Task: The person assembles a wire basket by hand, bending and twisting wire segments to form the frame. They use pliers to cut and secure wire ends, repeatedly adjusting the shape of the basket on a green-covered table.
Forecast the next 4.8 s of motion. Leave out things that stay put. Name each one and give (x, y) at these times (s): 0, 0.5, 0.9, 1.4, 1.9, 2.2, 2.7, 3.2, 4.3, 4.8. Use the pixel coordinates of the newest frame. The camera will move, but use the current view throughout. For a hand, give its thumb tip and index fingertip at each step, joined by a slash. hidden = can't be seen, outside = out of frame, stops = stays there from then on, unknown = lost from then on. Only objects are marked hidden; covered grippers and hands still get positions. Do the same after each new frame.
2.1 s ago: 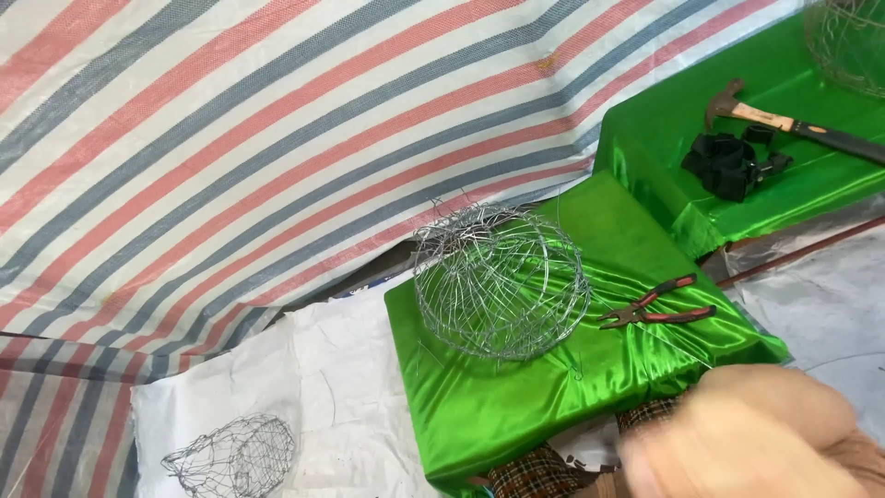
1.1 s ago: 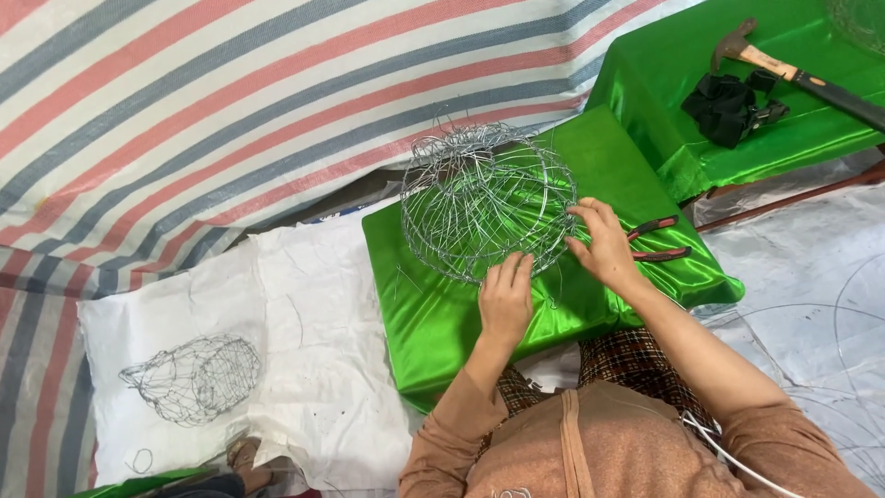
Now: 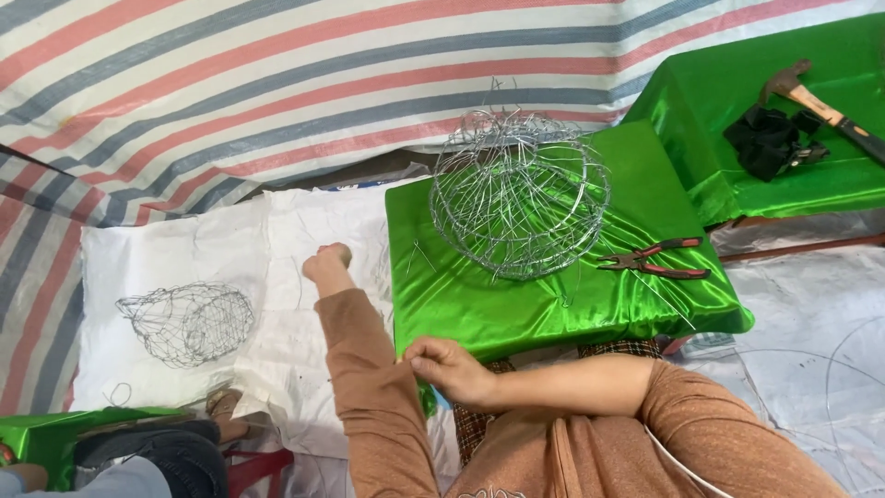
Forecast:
large silver wire basket: (520, 195) (520, 195) (520, 193) (505, 169) (494, 160) (501, 153) (502, 156) (506, 151) (498, 151) (494, 148)
left hand: (324, 268)/(318, 266) (317, 258)/(326, 247) (554, 278)/(557, 257) (517, 232)/(524, 209) (517, 199)/(519, 202) (527, 200)/(527, 206) (527, 204)/(525, 206) (541, 205)/(534, 209) (517, 191)/(522, 180) (488, 221)/(491, 210)
right hand: (405, 369)/(402, 375) (430, 485)/(424, 484) (582, 263)/(581, 243) (535, 236)/(540, 231) (533, 224)/(542, 208) (526, 232)/(520, 220) (525, 237)/(520, 225) (532, 229)/(522, 227) (523, 245)/(523, 233) (520, 244)/(524, 235)

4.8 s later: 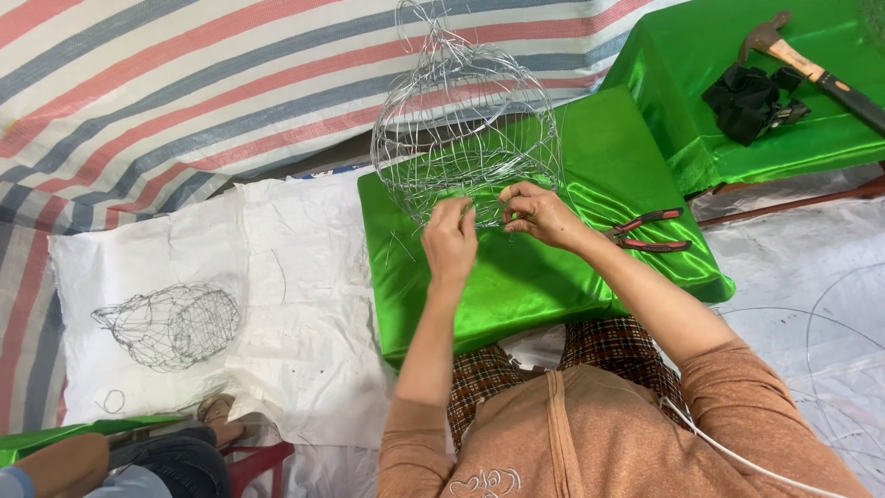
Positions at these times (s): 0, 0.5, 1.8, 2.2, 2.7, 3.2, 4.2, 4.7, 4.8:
large silver wire basket: (467, 134) (464, 133) (460, 134) (454, 137) (453, 134) (448, 130) (445, 124) (454, 120) (453, 121)
left hand: (468, 210)/(470, 199) (502, 206)/(475, 204) (485, 215)/(472, 196) (485, 206)/(477, 191) (473, 201)/(482, 191) (471, 200)/(478, 193) (481, 213)/(483, 206) stops
right hand: (503, 230)/(507, 221) (500, 230)/(504, 219) (489, 224)/(492, 216) (483, 232)/(484, 223) (475, 169)/(470, 165) (468, 153)/(464, 156) (466, 148)/(460, 141) (466, 179)/(473, 144) (462, 177)/(470, 146)

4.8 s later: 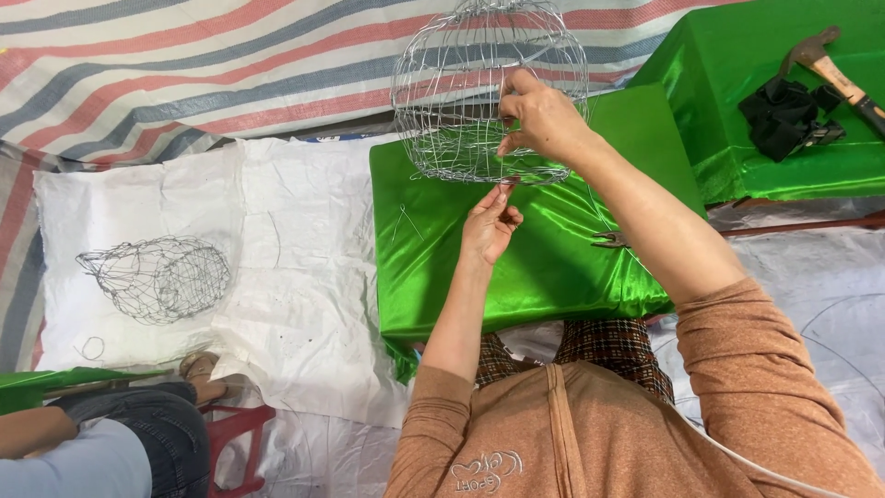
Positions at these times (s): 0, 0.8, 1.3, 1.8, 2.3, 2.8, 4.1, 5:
large silver wire basket: (491, 90) (495, 88) (497, 85) (495, 84) (500, 56) (495, 107) (503, 104) (490, 123)
red and black pliers: (625, 239) (625, 239) (625, 239) (625, 239) (625, 239) (625, 239) (763, 278) (554, 309)
left hand: (506, 196)/(507, 182) (503, 188)/(499, 184) (495, 186)/(493, 178) (499, 185)/(499, 174) (492, 162)/(501, 150) (519, 226)/(525, 215) (554, 242)/(547, 196) (525, 277)/(523, 222)
right hand: (494, 151)/(507, 118) (496, 149)/(503, 123) (504, 151)/(513, 136) (503, 172)/(510, 172) (512, 135)/(525, 135) (547, 199)/(548, 194) (691, 292)/(698, 279) (602, 325)/(573, 307)

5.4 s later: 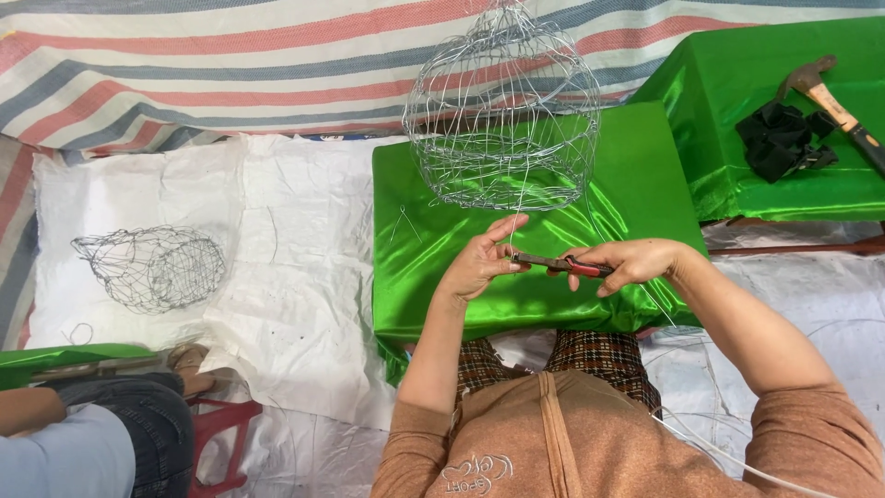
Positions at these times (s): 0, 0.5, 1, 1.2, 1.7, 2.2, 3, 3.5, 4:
large silver wire basket: (502, 116) (503, 114) (504, 109) (502, 111) (504, 119) (502, 120) (507, 117) (514, 125) (521, 119)
red and black pliers: (564, 266) (553, 260) (546, 257) (540, 260) (534, 258) (528, 258) (549, 263) (598, 268) (611, 305)
left hand: (522, 269)/(522, 217) (516, 267)/(519, 217) (512, 261)/(511, 223) (507, 261)/(509, 234) (505, 260)/(506, 235) (499, 262)/(500, 244) (512, 269)/(517, 268) (561, 219)/(565, 197) (575, 192)/(578, 176)
right hand: (599, 296)/(573, 292) (585, 293)/(566, 288) (570, 288)/(564, 286) (566, 287)/(557, 287) (554, 275)/(553, 274) (556, 283)/(547, 282) (568, 297)/(556, 287) (609, 310)/(601, 291) (616, 358)/(599, 329)

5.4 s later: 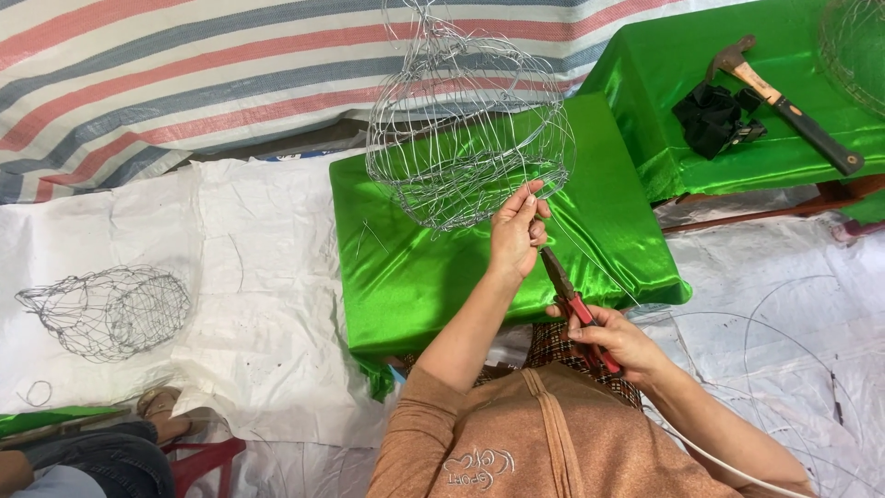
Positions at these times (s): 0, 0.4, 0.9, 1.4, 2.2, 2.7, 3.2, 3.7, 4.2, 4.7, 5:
red and black pliers: (571, 303) (573, 303) (575, 303) (586, 300) (600, 303) (596, 297) stops
left hand: (531, 197)/(538, 181) (535, 198)/(542, 182) (540, 197)/(547, 181) (545, 198)/(551, 181) (546, 186)/(550, 172) (549, 190)/(554, 177) (552, 191)/(558, 179) stops
right hand: (564, 328)/(566, 324) (562, 326)/(565, 325) (560, 324)/(562, 327) (571, 322)/(567, 309) (586, 340)/(570, 304) (588, 333)/(573, 301) (579, 324)/(576, 311) (601, 344)/(585, 313) (602, 344)/(600, 329) (609, 336)/(606, 330) (592, 326)/(584, 320)

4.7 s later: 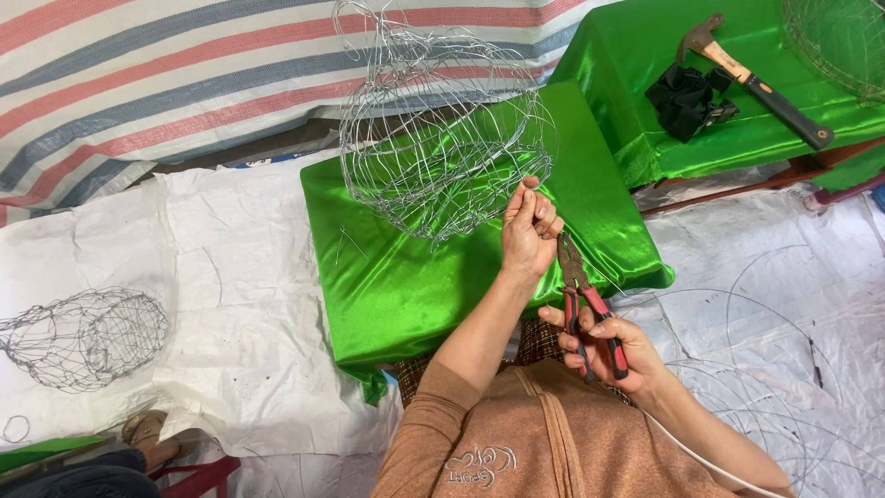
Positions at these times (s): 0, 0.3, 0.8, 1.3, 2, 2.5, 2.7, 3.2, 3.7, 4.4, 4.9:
large silver wire basket: (448, 134) (448, 135) (443, 137) (444, 131) (444, 129) (442, 123) (438, 124) (432, 123) (430, 121) (430, 123) (426, 128)
red and black pliers: (581, 296) (579, 295) (582, 285) (591, 282) (596, 270) (588, 267) (577, 265) (569, 245) (571, 242) (585, 243) (585, 249)
left hand: (529, 191)/(534, 177) (529, 192)/(535, 181) (527, 197)/(534, 189) (522, 188)/(528, 180) (528, 192)/(522, 172) (564, 233)/(559, 222) (557, 233)/(553, 224) (547, 233)/(547, 224) (539, 232)/(545, 224) (540, 224)/(551, 218) (550, 243)/(551, 235)
right hand: (592, 337)/(589, 331) (575, 327)/(567, 322) (565, 312)/(560, 300) (582, 323)/(573, 297) (585, 309)/(580, 292) (576, 305)/(569, 289) (564, 297)/(560, 281) (567, 247)/(564, 245) (572, 237)/(570, 238) (574, 253)/(573, 244) (591, 251)/(587, 254)

